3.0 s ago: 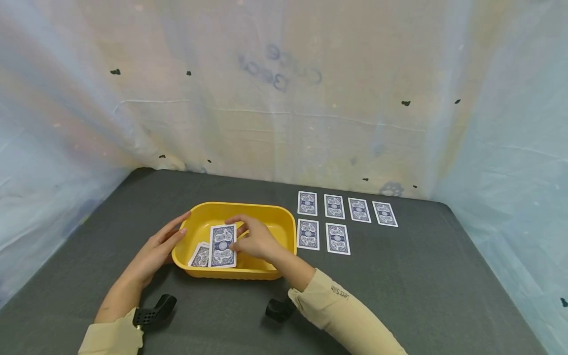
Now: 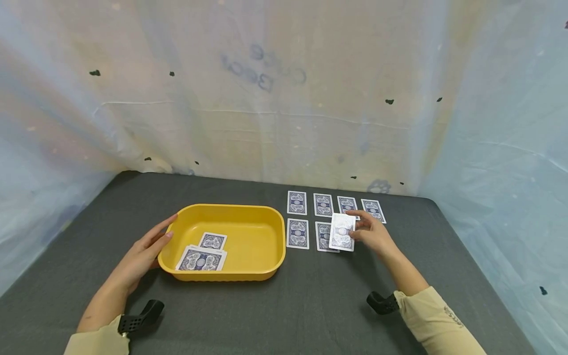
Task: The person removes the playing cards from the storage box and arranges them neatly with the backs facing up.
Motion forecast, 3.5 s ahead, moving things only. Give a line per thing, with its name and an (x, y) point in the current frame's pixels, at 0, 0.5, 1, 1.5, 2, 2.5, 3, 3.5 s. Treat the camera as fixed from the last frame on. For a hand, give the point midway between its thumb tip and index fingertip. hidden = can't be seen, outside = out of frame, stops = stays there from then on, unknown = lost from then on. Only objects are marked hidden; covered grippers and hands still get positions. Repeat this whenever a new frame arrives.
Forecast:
blue-backed playing card: (343, 232) (353, 234) (356, 236) stops
right hand: (345, 224) (354, 226) (356, 230) (355, 232) (353, 235) (349, 228) (323, 214) (291, 205)

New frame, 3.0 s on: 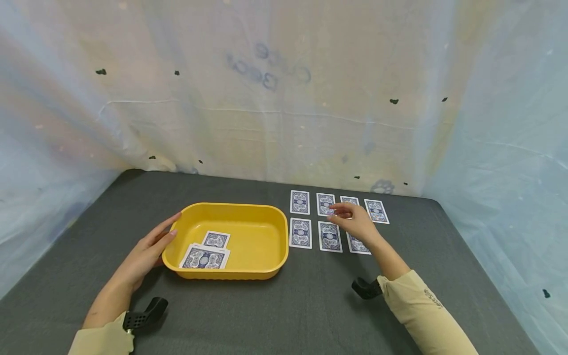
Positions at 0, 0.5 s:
right hand: (326, 214) (294, 204)

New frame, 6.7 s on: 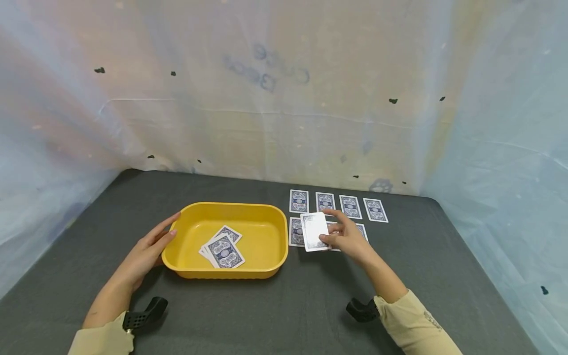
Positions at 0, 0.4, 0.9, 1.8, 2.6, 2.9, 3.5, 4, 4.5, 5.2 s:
blue-backed playing card: (315, 232) (335, 236) (356, 238) (383, 239) (386, 242) stops
right hand: (319, 225) (338, 230) (359, 231) (385, 234) (386, 235) (385, 235) (379, 231) (356, 226) (331, 219) (295, 212)

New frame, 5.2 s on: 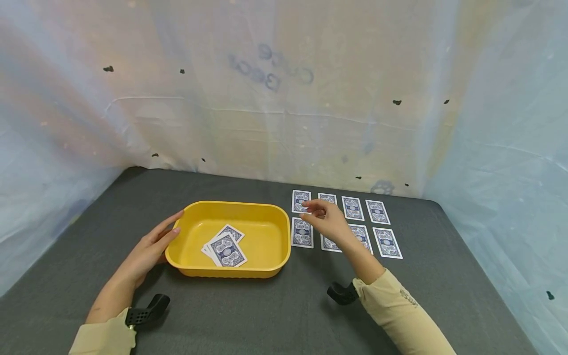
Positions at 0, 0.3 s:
right hand: (298, 212) (283, 210)

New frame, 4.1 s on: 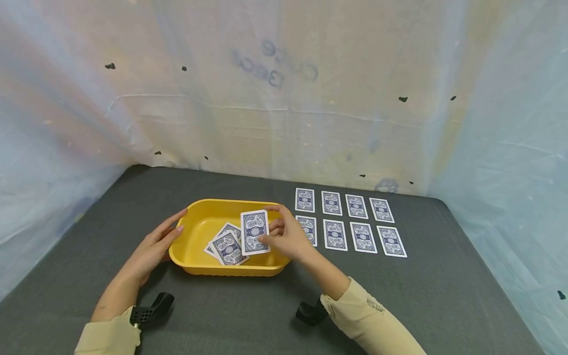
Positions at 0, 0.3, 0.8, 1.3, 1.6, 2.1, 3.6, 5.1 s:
blue-backed playing card: (255, 233) (276, 227) (302, 229) (316, 243) (313, 255) (307, 269) (302, 269) (302, 269)
right hand: (257, 225) (278, 220) (307, 223) (322, 237) (318, 248) (311, 260) (298, 237) (222, 247)

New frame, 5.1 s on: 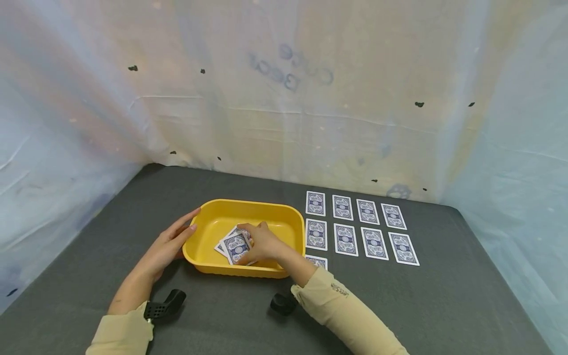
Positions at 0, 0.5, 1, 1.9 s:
blue-backed playing card: (238, 248) (241, 249) (241, 249) (260, 237)
right hand: (232, 247) (237, 251) (238, 246) (258, 230)

